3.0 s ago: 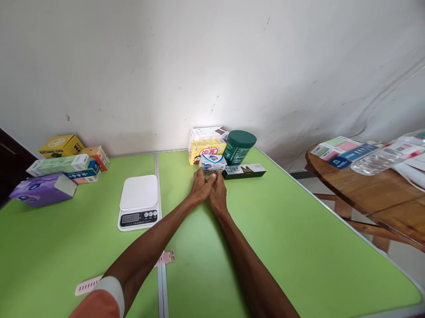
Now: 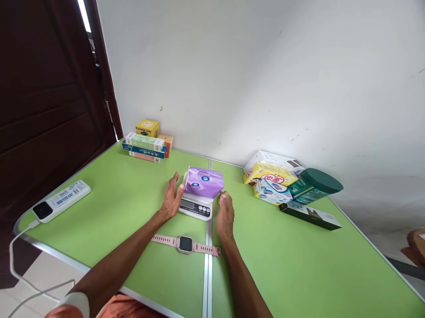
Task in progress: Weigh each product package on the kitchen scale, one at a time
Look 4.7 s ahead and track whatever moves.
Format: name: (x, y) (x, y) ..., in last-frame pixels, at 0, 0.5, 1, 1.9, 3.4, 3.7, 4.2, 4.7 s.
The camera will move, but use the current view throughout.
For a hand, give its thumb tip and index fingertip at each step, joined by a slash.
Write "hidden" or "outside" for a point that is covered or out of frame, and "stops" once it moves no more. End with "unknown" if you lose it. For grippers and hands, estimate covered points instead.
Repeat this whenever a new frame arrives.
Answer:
purple tissue pack: (204, 182) (204, 182) (204, 182) (207, 182) (323, 224) stops
left hand: (183, 184)/(179, 172) (175, 180)/(175, 174) (176, 180)/(177, 176) (203, 187)/(197, 171) (340, 250)/(298, 215) (275, 227)/(259, 211) (136, 142)/(130, 141) (129, 138)/(130, 142)

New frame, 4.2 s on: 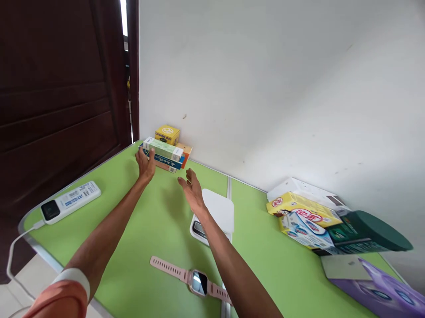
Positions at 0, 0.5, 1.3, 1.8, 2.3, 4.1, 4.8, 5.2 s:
pale green and white toothpaste box: (163, 148) (166, 149) (167, 159) (217, 183) (222, 208) (216, 206) (285, 232) (296, 253)
left hand: (153, 148)/(146, 145) (145, 141)/(146, 145) (150, 146)/(150, 149) unknown
right hand: (178, 176)/(185, 167) (174, 162)/(181, 161) unknown

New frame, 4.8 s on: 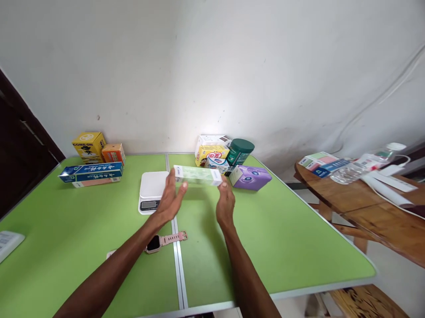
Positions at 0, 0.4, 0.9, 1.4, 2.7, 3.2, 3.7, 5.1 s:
pale green and white toothpaste box: (197, 175) (213, 185) (213, 182) (217, 177) (222, 179) stops
blue toothpaste box: (92, 172) (92, 172) (92, 172) (92, 172) (97, 173) (152, 177) (159, 183) (159, 183)
left hand: (185, 182)/(175, 170) (209, 191)/(192, 180) (212, 191)/(198, 181) (218, 181)/(200, 173) (70, 171)/(70, 174) (128, 180)/(127, 177) (122, 186)/(128, 185) (123, 187)/(127, 184)
right hand: (223, 182)/(218, 174) (230, 185)/(234, 181) (222, 186)/(225, 182) (218, 184)/(221, 180) (110, 166)/(118, 167) (167, 171)/(172, 169) unknown

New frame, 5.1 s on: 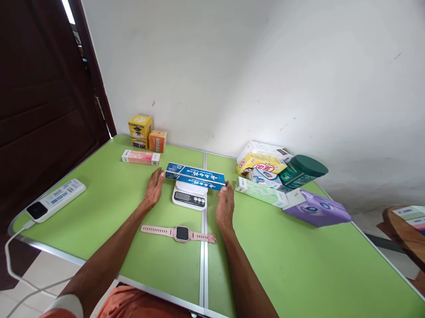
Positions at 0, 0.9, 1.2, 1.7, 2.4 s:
blue toothpaste box: (195, 177) (237, 182) (271, 190) (265, 186) (269, 187)
left hand: (163, 171)/(164, 169) (209, 180)/(203, 169) (247, 180)/(233, 171) (250, 178)/(234, 168) (231, 177)/(220, 170)
right hand: (225, 186)/(221, 179) (279, 197)/(271, 183) (310, 198)/(304, 193) (292, 196)/(296, 194) (238, 187)/(243, 179)

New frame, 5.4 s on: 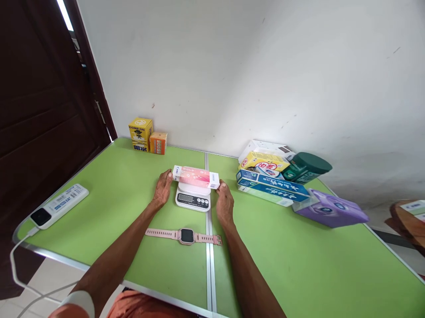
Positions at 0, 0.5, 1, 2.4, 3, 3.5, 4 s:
pink and white toothpaste box: (195, 177) (195, 177) (196, 178) (278, 175) stops
small orange box: (158, 143) (158, 143) (158, 143) (158, 143) (158, 143) (162, 143) (156, 155)
left hand: (169, 172)/(172, 170) (170, 172)/(173, 172) (173, 173)/(170, 167) (273, 168)/(253, 159) (162, 149)/(161, 150) (162, 148)/(154, 142) (156, 155)/(150, 153)

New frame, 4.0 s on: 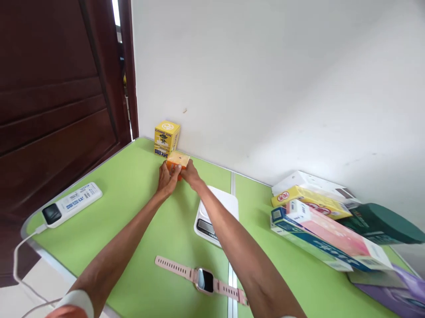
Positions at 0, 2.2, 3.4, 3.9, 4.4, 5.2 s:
small orange box: (177, 164) (225, 195) (225, 195) (239, 203) outside outside
left hand: (178, 165)/(170, 161) (195, 192)/(194, 196) (213, 196)/(205, 179) (245, 206)/(230, 185) outside/(361, 285) outside/(347, 268)

